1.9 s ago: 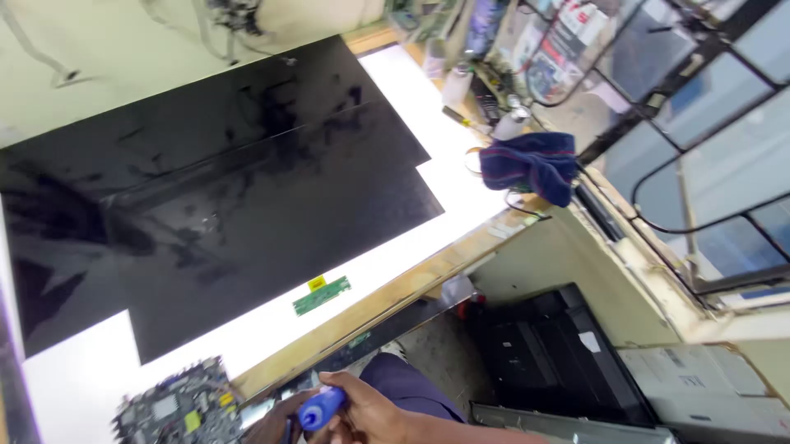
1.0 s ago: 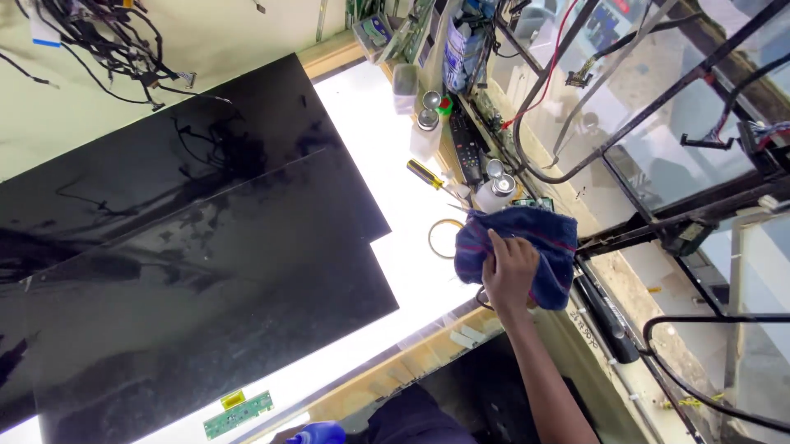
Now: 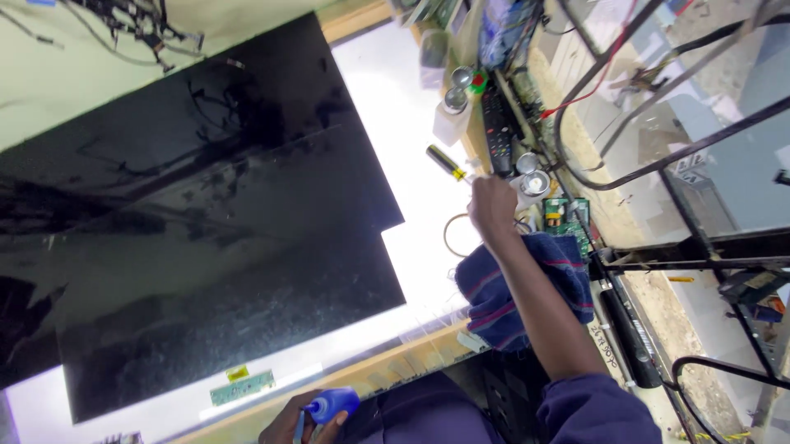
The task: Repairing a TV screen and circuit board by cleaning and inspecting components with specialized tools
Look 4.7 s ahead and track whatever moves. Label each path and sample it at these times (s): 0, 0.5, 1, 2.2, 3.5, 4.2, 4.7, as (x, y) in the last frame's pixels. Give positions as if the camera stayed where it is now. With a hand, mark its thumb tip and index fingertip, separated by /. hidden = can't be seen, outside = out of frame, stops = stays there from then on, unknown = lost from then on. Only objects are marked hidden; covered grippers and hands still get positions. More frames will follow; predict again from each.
blue squeeze bottle: (332, 405) (327, 409) (322, 416) (318, 424) outside outside outside
small blue nozzle cap: (299, 427) (293, 434) (289, 443) outside hidden hidden hidden
left hand: (342, 410)/(328, 393) (333, 423)/(312, 394) (329, 431)/(308, 399) (330, 428)/(310, 416) outside outside outside
right hand: (481, 197)/(478, 196) (484, 188)/(483, 184) (482, 180)/(480, 168) (462, 165)/(483, 173) (311, 435)/(312, 413) (297, 437)/(299, 420) (307, 441)/(297, 426)

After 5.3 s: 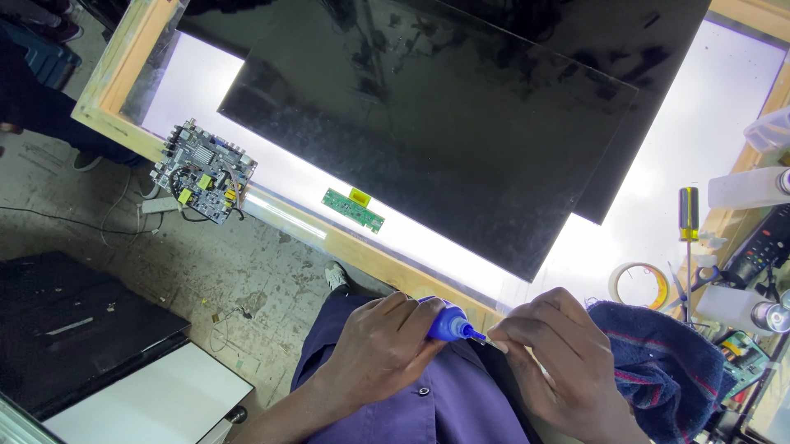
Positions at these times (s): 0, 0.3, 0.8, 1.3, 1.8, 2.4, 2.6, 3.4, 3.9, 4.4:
blue squeeze bottle: (447, 323) (447, 322) (446, 320) (446, 321) (447, 323) (450, 328) (451, 328) (450, 325) (443, 320) (420, 307)
wooden toothpick: (492, 343) (496, 342) (496, 339) (498, 341) (495, 341) (500, 333) (499, 332) (504, 325) hidden hidden
left hand: (449, 340)/(441, 304) (451, 342)/(442, 304) (452, 336)/(441, 302) (450, 338)/(441, 305) (451, 339)/(441, 306) (458, 345)/(444, 312) (457, 345)/(445, 309) (455, 339)/(443, 305) (447, 331)/(442, 299) (432, 322)/(424, 290)
right hand: (502, 334)/(496, 335) (508, 333)/(497, 332) (507, 332)/(498, 333) (508, 333)/(501, 333) (503, 331)/(500, 339) (497, 330)/(489, 339) (497, 330)/(486, 335) (509, 334)/(504, 343) (649, 280)/(646, 285) (604, 272)/(599, 259)

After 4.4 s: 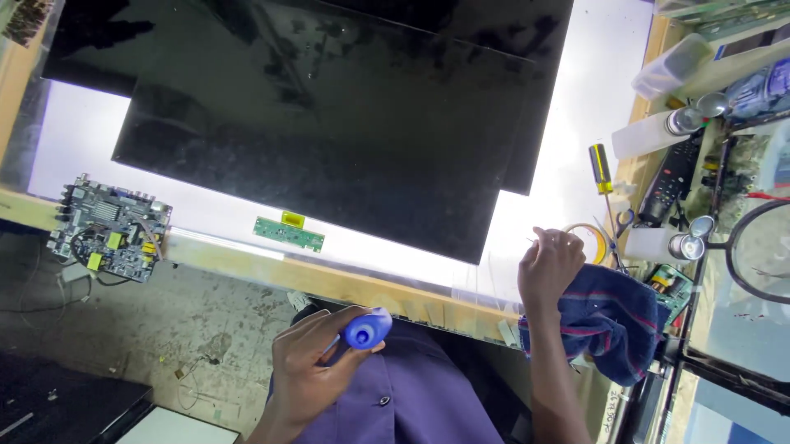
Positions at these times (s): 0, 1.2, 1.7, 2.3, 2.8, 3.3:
blue squeeze bottle: (367, 329) hidden hidden (244, 229) (270, 237) (228, 225)
left hand: (383, 341)/(367, 312) (265, 241)/(262, 251) (273, 235)/(273, 244) (174, 275)/(193, 293) (179, 294)/(192, 313) (188, 295)/(195, 313)

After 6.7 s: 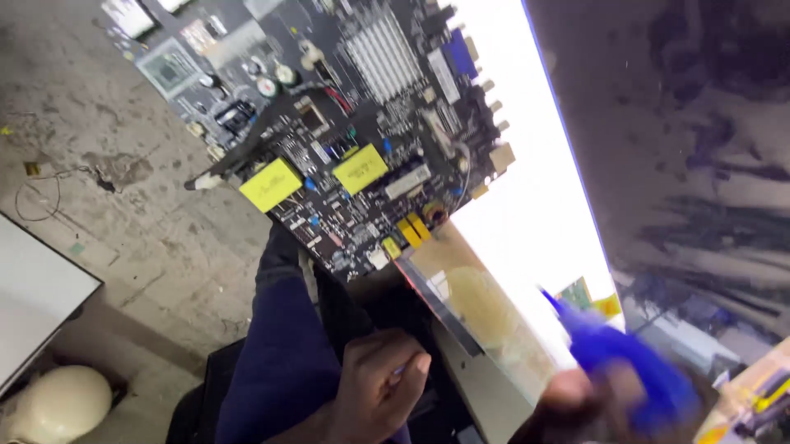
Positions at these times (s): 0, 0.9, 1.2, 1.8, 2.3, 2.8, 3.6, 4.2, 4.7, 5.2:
blue squeeze bottle: hidden (615, 331) (617, 329) outside hidden hidden outside outside (699, 431) outside
small blue nozzle cap: hidden (394, 378) (395, 376) outside hidden hidden hidden hidden hidden hidden
left hand: (426, 362)/(407, 390) (422, 360)/(402, 389) (422, 360)/(399, 388) outside unknown

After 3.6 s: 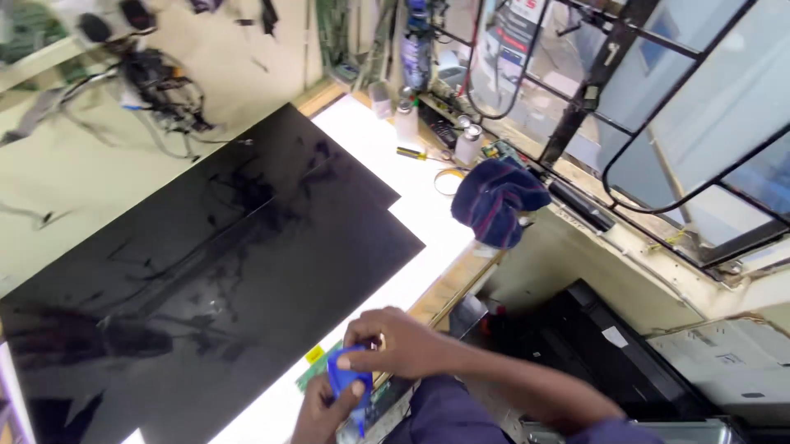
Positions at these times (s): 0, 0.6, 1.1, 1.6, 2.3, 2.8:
blue squeeze bottle: (349, 380) (356, 325) (359, 298) (368, 286) (374, 284) (369, 289)
navy striped towel: (497, 201) (489, 196) (471, 206) stops
right hand: (338, 360)/(353, 360) (510, 171)/(516, 168) (470, 206)/(470, 206) (494, 203)/(486, 198) (530, 181)/(516, 178) (530, 179)/(515, 171)

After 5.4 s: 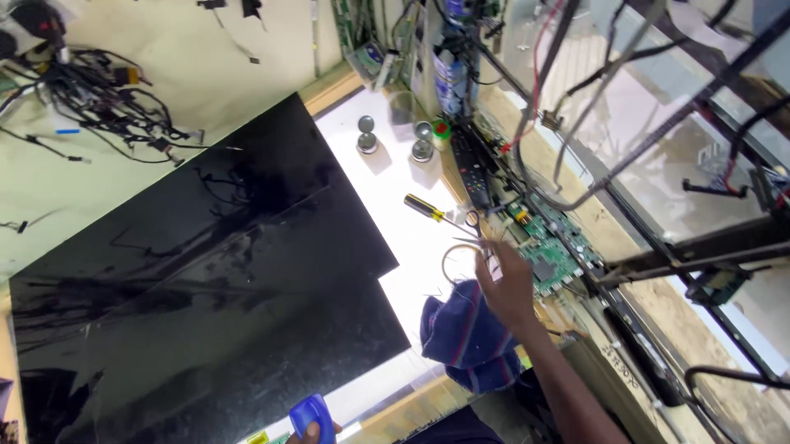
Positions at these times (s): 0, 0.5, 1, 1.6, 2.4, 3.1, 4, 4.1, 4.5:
blue squeeze bottle: (312, 419) outside outside outside outside outside outside outside outside
toothpick container with green lid: (442, 132) (458, 166) (473, 199) outside outside outside outside outside outside
left hand: (315, 422)/(333, 423) outside outside outside outside outside outside outside outside
right hand: (480, 254)/(478, 242) (459, 141)/(454, 121) (481, 207)/(490, 218) outside outside outside outside outside outside

